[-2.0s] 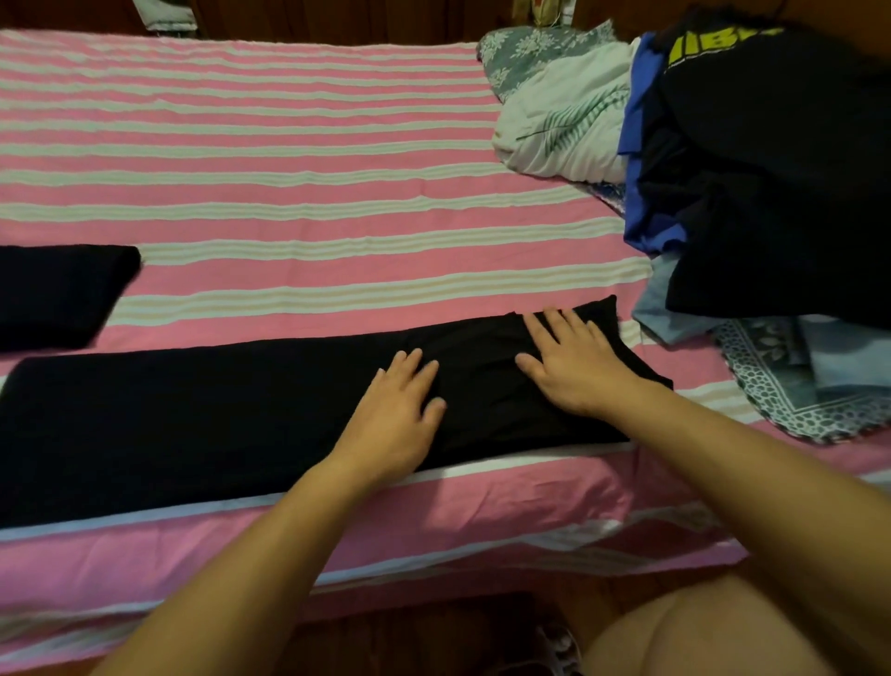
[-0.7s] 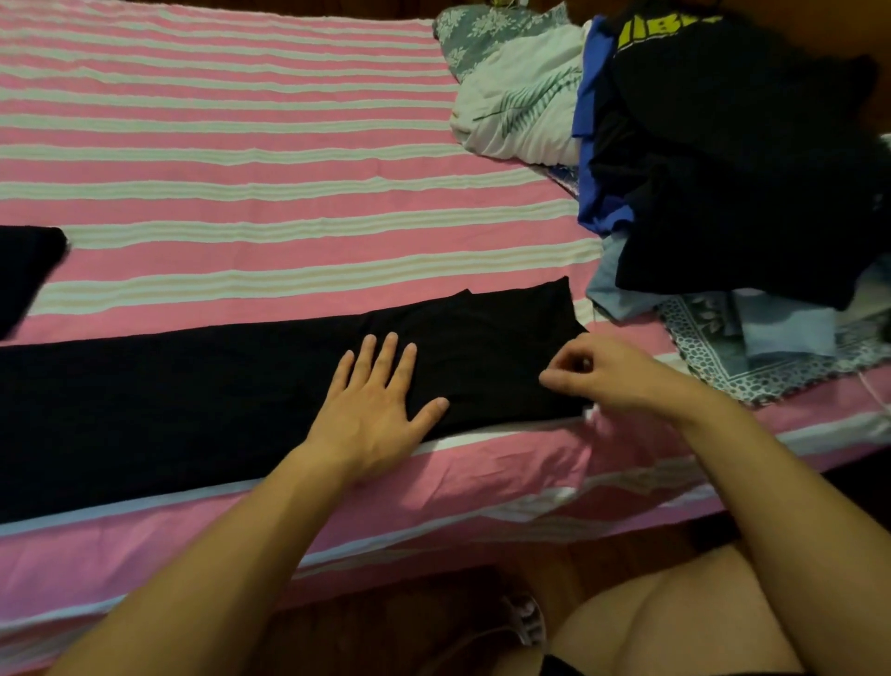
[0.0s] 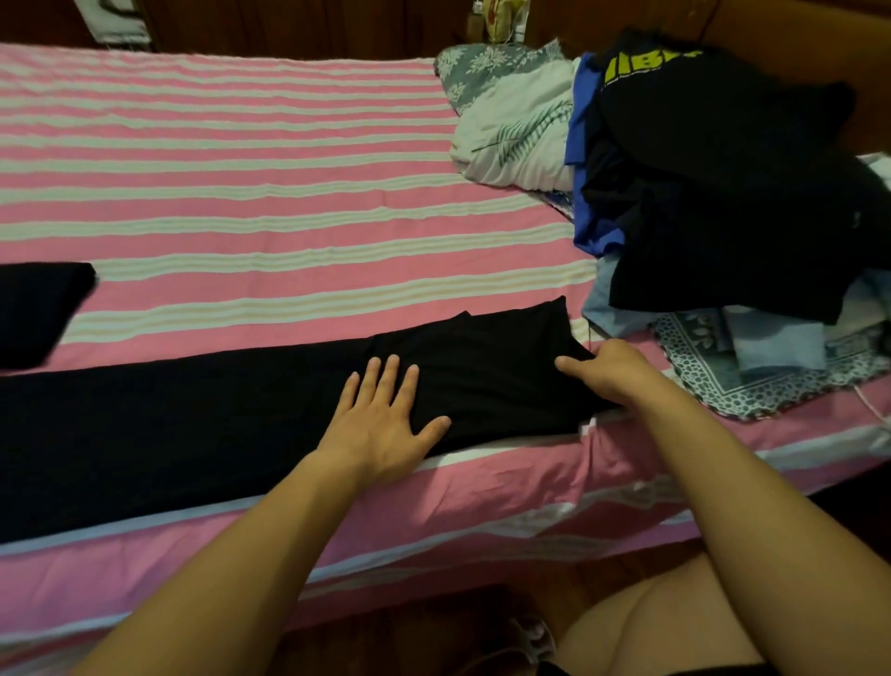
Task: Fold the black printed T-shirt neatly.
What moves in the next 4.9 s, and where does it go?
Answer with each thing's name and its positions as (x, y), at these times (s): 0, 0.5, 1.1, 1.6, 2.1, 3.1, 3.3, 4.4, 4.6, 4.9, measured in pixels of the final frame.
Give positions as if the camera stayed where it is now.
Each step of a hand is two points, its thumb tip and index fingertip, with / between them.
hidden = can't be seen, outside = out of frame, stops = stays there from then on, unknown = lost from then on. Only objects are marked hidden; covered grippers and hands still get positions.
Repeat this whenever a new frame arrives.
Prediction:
black T-shirt: (278, 415) (240, 420) (199, 430) (188, 430) (211, 427) (317, 410) (327, 406) (331, 404) (328, 402) (310, 408)
left hand: (443, 413)/(413, 362) (136, 427)/(141, 395) (141, 490)/(137, 446) (341, 423)/(340, 409) (128, 448)/(118, 421) (288, 405)/(264, 368) (306, 403)/(280, 375) (178, 478)/(162, 428) (163, 428)/(147, 397) (163, 431)/(173, 438)
right hand: (557, 362)/(586, 370) (424, 305)/(432, 292) (359, 418)/(366, 364) (362, 413)/(364, 363) (326, 395)/(332, 347) (426, 339)/(431, 312) (429, 353)/(432, 330) (263, 394)/(272, 343) (221, 465)/(234, 401) (328, 362)/(342, 329)

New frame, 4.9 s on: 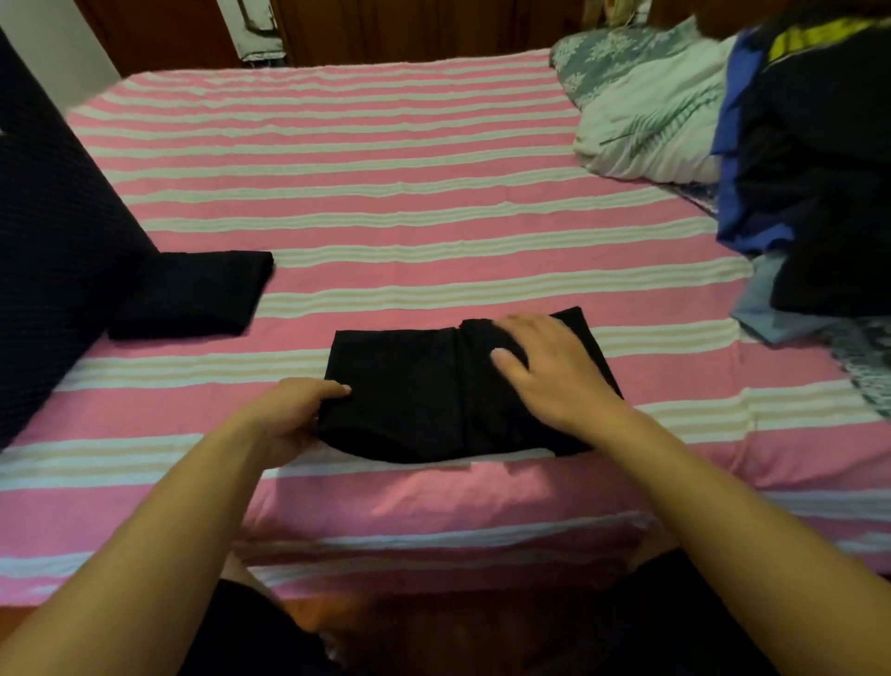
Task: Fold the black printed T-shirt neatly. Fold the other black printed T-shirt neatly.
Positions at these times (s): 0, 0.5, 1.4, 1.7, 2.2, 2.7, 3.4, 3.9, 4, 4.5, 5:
black T-shirt: (466, 387) (593, 385) (545, 381) (552, 376) (558, 392) (397, 361) (175, 269) (187, 279) (187, 281) (240, 262) (240, 262)
left hand: (345, 395)/(351, 402) (605, 314)/(601, 321) (519, 387)/(485, 344) (502, 329)/(473, 295) (473, 391)/(451, 417) (353, 347)/(364, 342) (177, 279)/(175, 255) (193, 281)/(186, 257) (195, 284)/(194, 259) (473, 334)/(456, 318) (576, 390)/(548, 334)
right hand: (492, 347)/(496, 317) (617, 317)/(589, 344) (543, 359)/(545, 322) (593, 386)/(626, 363) (596, 347)/(623, 346) (491, 329)/(479, 338) (240, 265)/(252, 243) (213, 275)/(242, 252) (211, 276)/(241, 251) (575, 336)/(581, 317) outside

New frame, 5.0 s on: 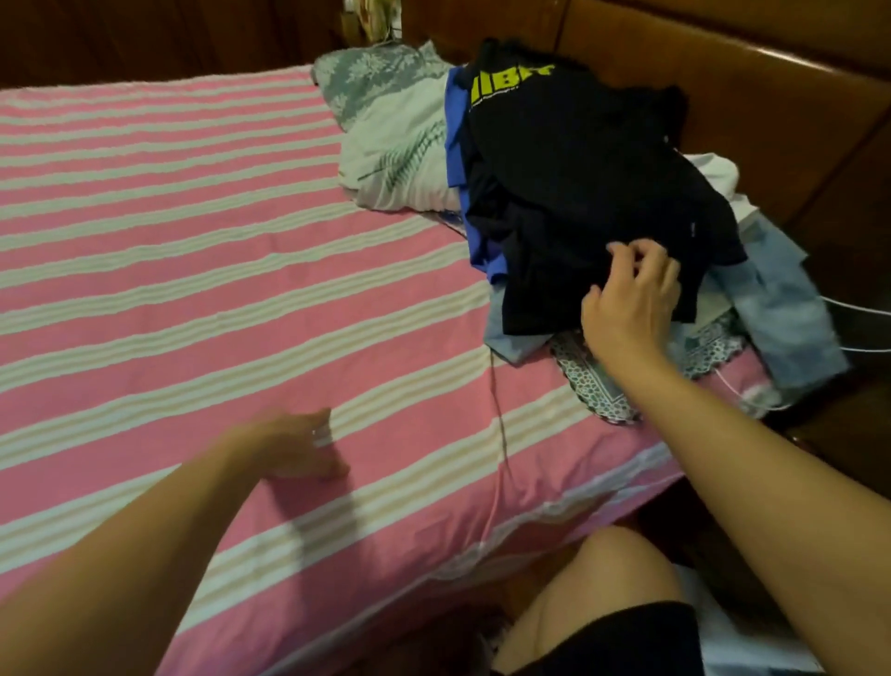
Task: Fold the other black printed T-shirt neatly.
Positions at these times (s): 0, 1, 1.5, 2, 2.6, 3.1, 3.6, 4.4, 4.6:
black T-shirt with yellow PROHIBIT print: (592, 188) (586, 181) (576, 182) (579, 190) (455, 331) (296, 458) (191, 181) (187, 348) (253, 418)
left hand: (350, 466)/(324, 403) (312, 446)/(313, 418) (328, 448)/(344, 414) (321, 439)/(332, 420) (222, 403)/(243, 423) (19, 626)/(54, 577) outside outside outside
right hand: (600, 294)/(617, 254) (601, 294)/(610, 239) (608, 268)/(610, 264) (593, 320)/(585, 302) (406, 451)/(377, 405) (396, 477)/(349, 470) outside (426, 221)/(404, 193) (505, 438)/(497, 405)

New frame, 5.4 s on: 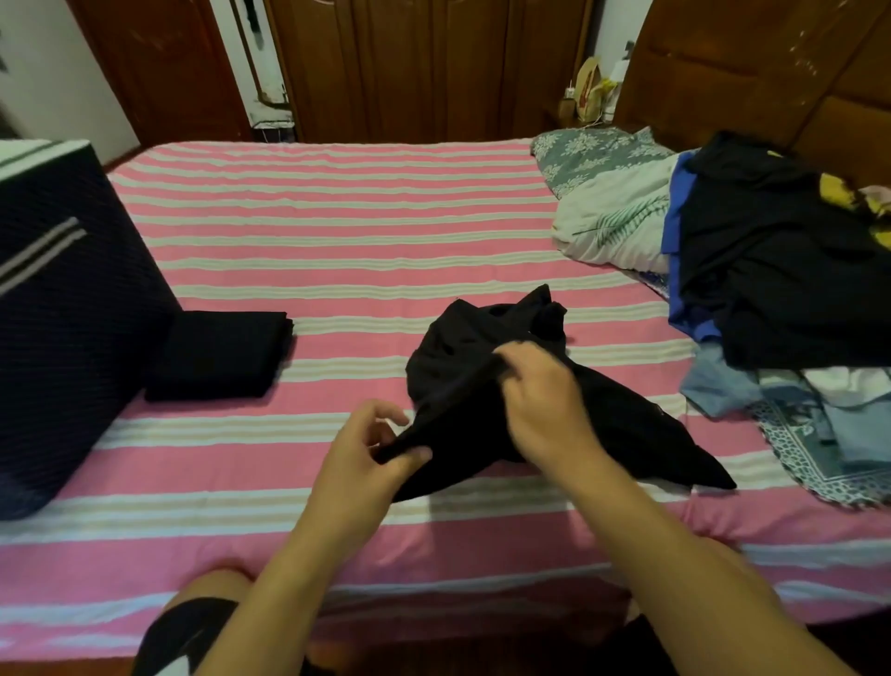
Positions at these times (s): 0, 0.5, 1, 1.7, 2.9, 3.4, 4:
black T-shirt with yellow PROHIBIT print: (494, 390) (501, 409) (465, 420) (482, 443) outside (427, 286) (458, 390)
left hand: (416, 449)/(403, 438) (405, 473)/(397, 471) (210, 506)/(227, 469) (228, 539)/(231, 489) outside (181, 380)/(188, 358) (213, 483)/(221, 480)
right hand: (503, 370)/(483, 362) (542, 352)/(535, 343) (691, 379)/(682, 365) (733, 515)/(706, 468) outside (710, 361)/(693, 345) (701, 443)/(700, 442)

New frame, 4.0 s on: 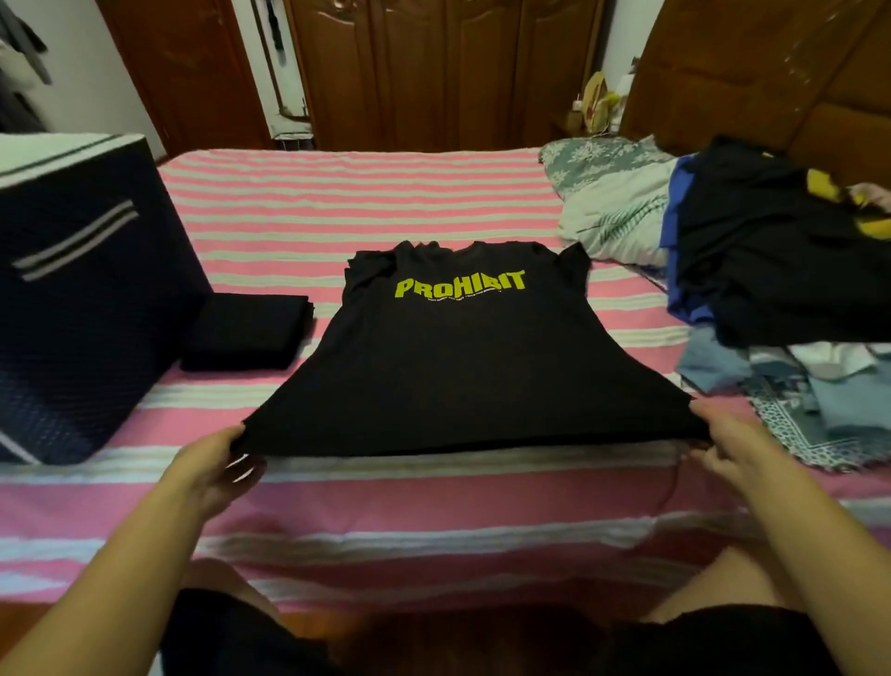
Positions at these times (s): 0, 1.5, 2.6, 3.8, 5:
black T-shirt with yellow PROHIBIT print: (466, 355) (477, 357) (452, 311) (440, 308) (455, 312)
left hand: (245, 434)/(252, 432) (435, 281)/(427, 268) (343, 267)/(340, 269) (307, 279)/(299, 283) (458, 280)/(458, 261)
right hand: (690, 408)/(689, 406) (567, 272)/(577, 274) (451, 278)/(459, 266) (406, 259)/(414, 259) (539, 278)/(547, 271)

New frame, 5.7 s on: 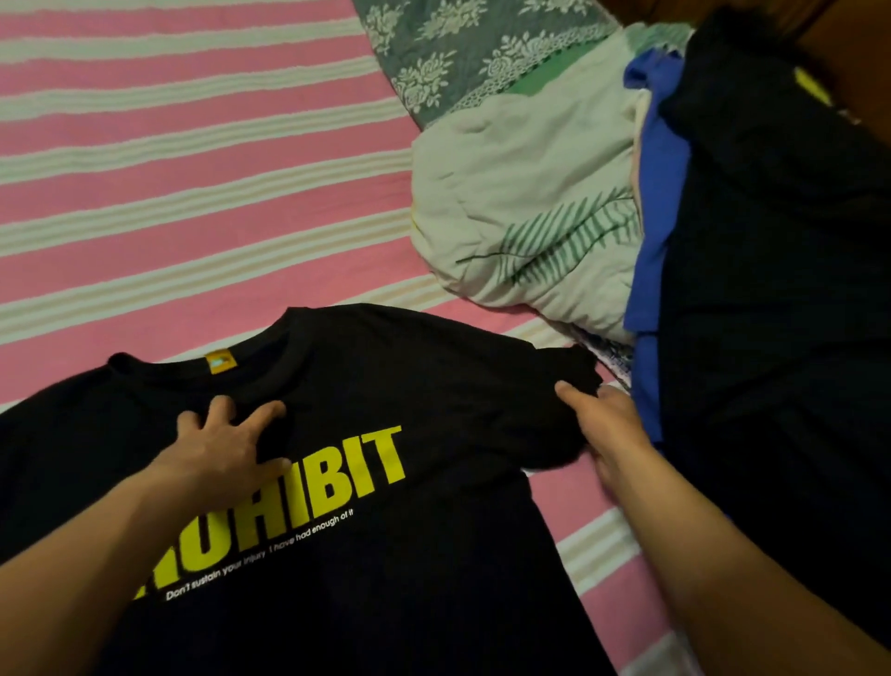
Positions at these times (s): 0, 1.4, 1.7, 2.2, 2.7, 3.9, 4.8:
black T-shirt with yellow PROHIBIT print: (320, 551) outside outside outside outside outside (152, 614)
left hand: (291, 454)/(280, 399) (329, 489)/(324, 490) (255, 438)/(262, 469) outside outside outside/(7, 572) (42, 507)/(40, 532)
right hand: (551, 387)/(567, 391) outside outside outside outside (280, 408)/(251, 370) (246, 343)/(260, 333)

